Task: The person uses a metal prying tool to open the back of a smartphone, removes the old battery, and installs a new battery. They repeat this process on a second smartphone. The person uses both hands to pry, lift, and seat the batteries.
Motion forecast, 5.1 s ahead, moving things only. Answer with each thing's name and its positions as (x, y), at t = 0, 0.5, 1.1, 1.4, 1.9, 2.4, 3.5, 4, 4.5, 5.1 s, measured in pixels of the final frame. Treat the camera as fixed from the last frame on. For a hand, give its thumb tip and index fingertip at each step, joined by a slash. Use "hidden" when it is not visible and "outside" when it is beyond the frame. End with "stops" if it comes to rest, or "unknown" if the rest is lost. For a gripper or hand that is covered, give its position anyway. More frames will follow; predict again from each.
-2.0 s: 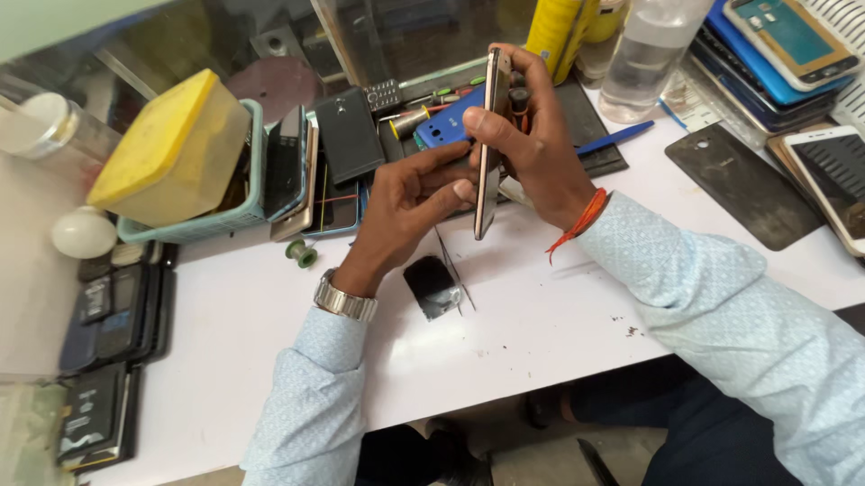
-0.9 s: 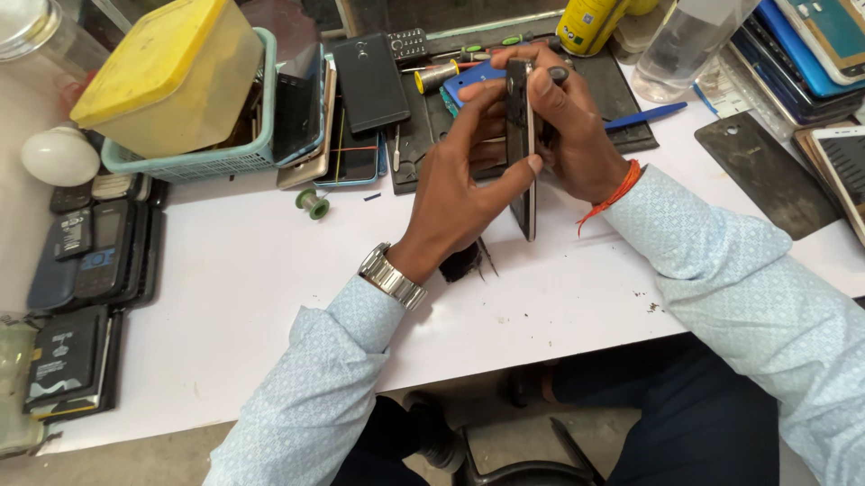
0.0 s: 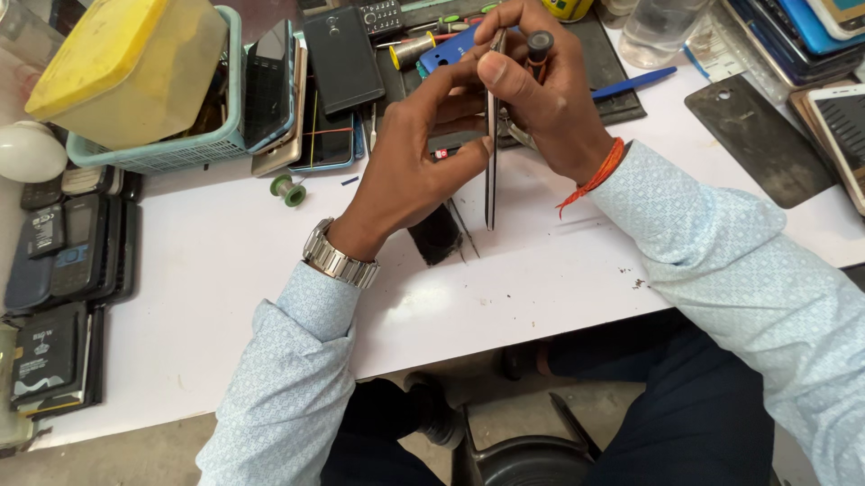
gold-edged smartphone: (492, 128) (489, 133) (490, 144) (486, 143) (490, 142) (487, 142) (517, 100) stops
orange and black screwdriver: (537, 68) (522, 78) (521, 82) (520, 82) (525, 84) (520, 87) (570, 49) (570, 44) stops
left hand: (485, 142)/(489, 71) (476, 140)/(481, 116) (469, 140)/(482, 123) (470, 141)/(477, 125) (472, 134)/(483, 124) (462, 145)/(475, 144) (490, 170)/(516, 60) (483, 172)/(515, 93) (483, 163)/(511, 91) (489, 155)/(510, 89)
right hand: (491, 70)/(486, 47) (477, 94)/(491, 59) (474, 98)/(483, 80) (471, 101)/(481, 86) (468, 102)/(480, 78) (458, 111)/(495, 80) (520, 48)/(537, 49) (516, 48)/(529, 38) (519, 43)/(533, 48) (513, 42)/(527, 45)

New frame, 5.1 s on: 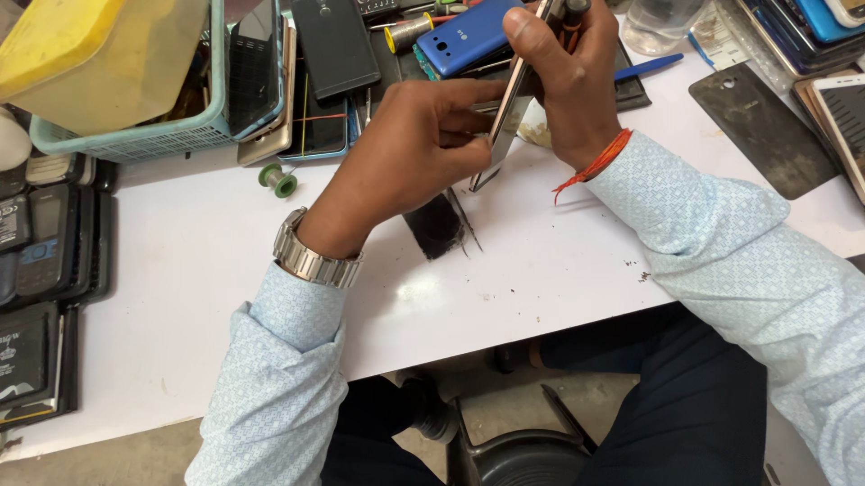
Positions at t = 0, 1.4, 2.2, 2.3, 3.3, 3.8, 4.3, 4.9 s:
gold-edged smartphone: (514, 92) (507, 88) (520, 105) (518, 88) (455, 81) (462, 83) stops
orange and black screwdriver: (572, 27) (561, 29) (567, 20) (567, 20) (577, 15) (586, 29) (588, 29) (588, 41)
left hand: (489, 145)/(511, 76) (470, 159)/(500, 98) (523, 189)/(500, 92) (514, 180)/(500, 93) (487, 148)/(470, 78) (491, 146)/(474, 80) (496, 149)/(480, 88) (495, 149)/(476, 88)
right hand: (515, 26)/(528, 30) (491, 31)/(520, 1) (559, 13)/(512, 7) outside (532, 21)/(542, 2) (536, 31)/(547, 25) (536, 29)/(546, 25) (530, 40)/(545, 35)

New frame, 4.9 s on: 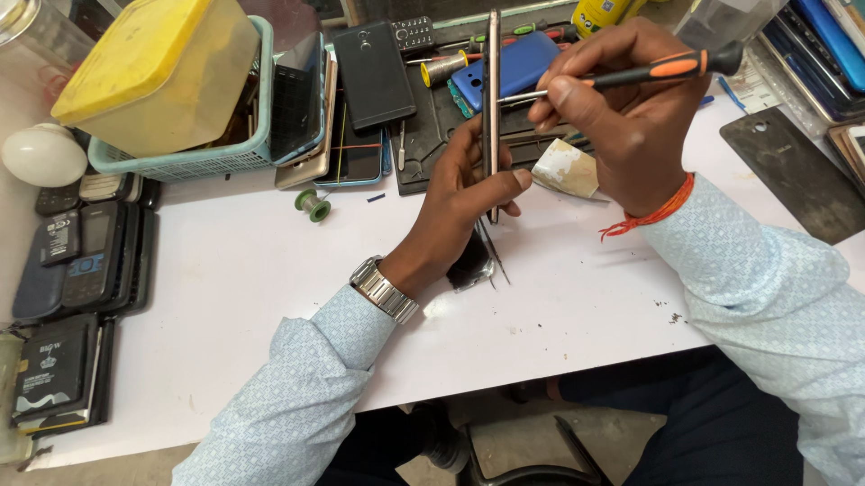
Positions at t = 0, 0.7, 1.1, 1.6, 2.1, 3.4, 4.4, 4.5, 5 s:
gold-edged smartphone: (492, 116) (483, 116) (463, 127) (456, 127) (457, 119) (466, 85) (459, 89) (459, 88) (450, 83)
orange and black screwdriver: (619, 80) (600, 94) (585, 99) (583, 116) (576, 145) (572, 91) (572, 88) (571, 98) (592, 75)
left hand: (522, 179)/(504, 119) (504, 153)/(484, 121) (462, 109)/(478, 134) (460, 111)/(470, 133) (451, 99)/(480, 132) (460, 62)/(484, 99) (453, 65)/(478, 110) (450, 64)/(476, 104) (459, 66)/(467, 111)
right hand: (562, 77)/(576, 73) (517, 114)/(528, 118) (500, 127)/(500, 127) (493, 146)/(499, 152) (495, 142)/(484, 133) outside/(543, 74) (581, 4)/(544, 85) (574, 14)/(533, 94) (582, 1)/(559, 93)

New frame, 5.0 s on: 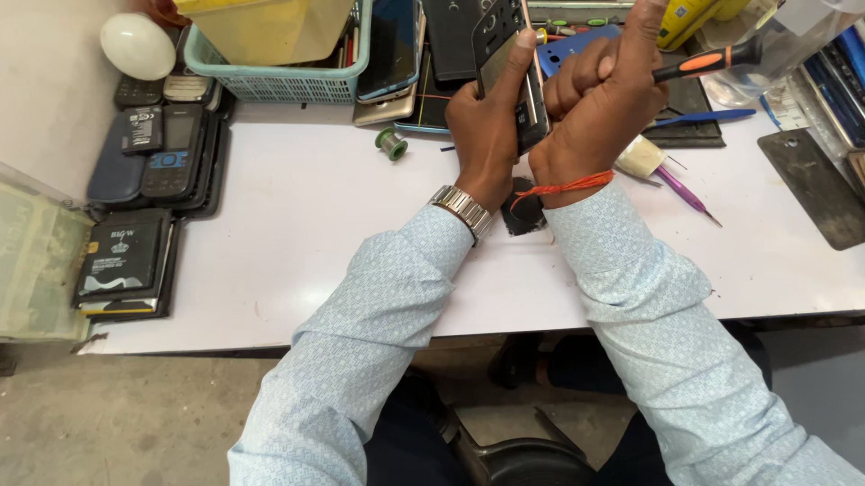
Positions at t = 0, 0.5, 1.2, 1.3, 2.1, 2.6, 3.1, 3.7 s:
gold-edged smartphone: (511, 65) (506, 66) (529, 72) (531, 71) (544, 120) (550, 108) (553, 112) (550, 118)
orange and black screwdriver: (655, 74) (646, 81) (643, 74) (643, 62) (629, 46) (641, 51) (615, 104) (579, 132)
left hand: (527, 49)/(518, 96) (517, 45)/(518, 75) (510, 43)/(527, 108) (508, 38)/(525, 102) (531, 86)/(559, 125) (531, 96)/(538, 82) (546, 91)/(550, 71) (531, 93)/(543, 55)
right hand: (664, 4)/(618, 88) (647, 25)/(611, 32) (675, 22)/(604, 48) (666, 6)/(607, 35) (608, 30)/(575, 77) (598, 41)/(583, 60) (572, 72)/(571, 42) (513, 124)/(557, 46)

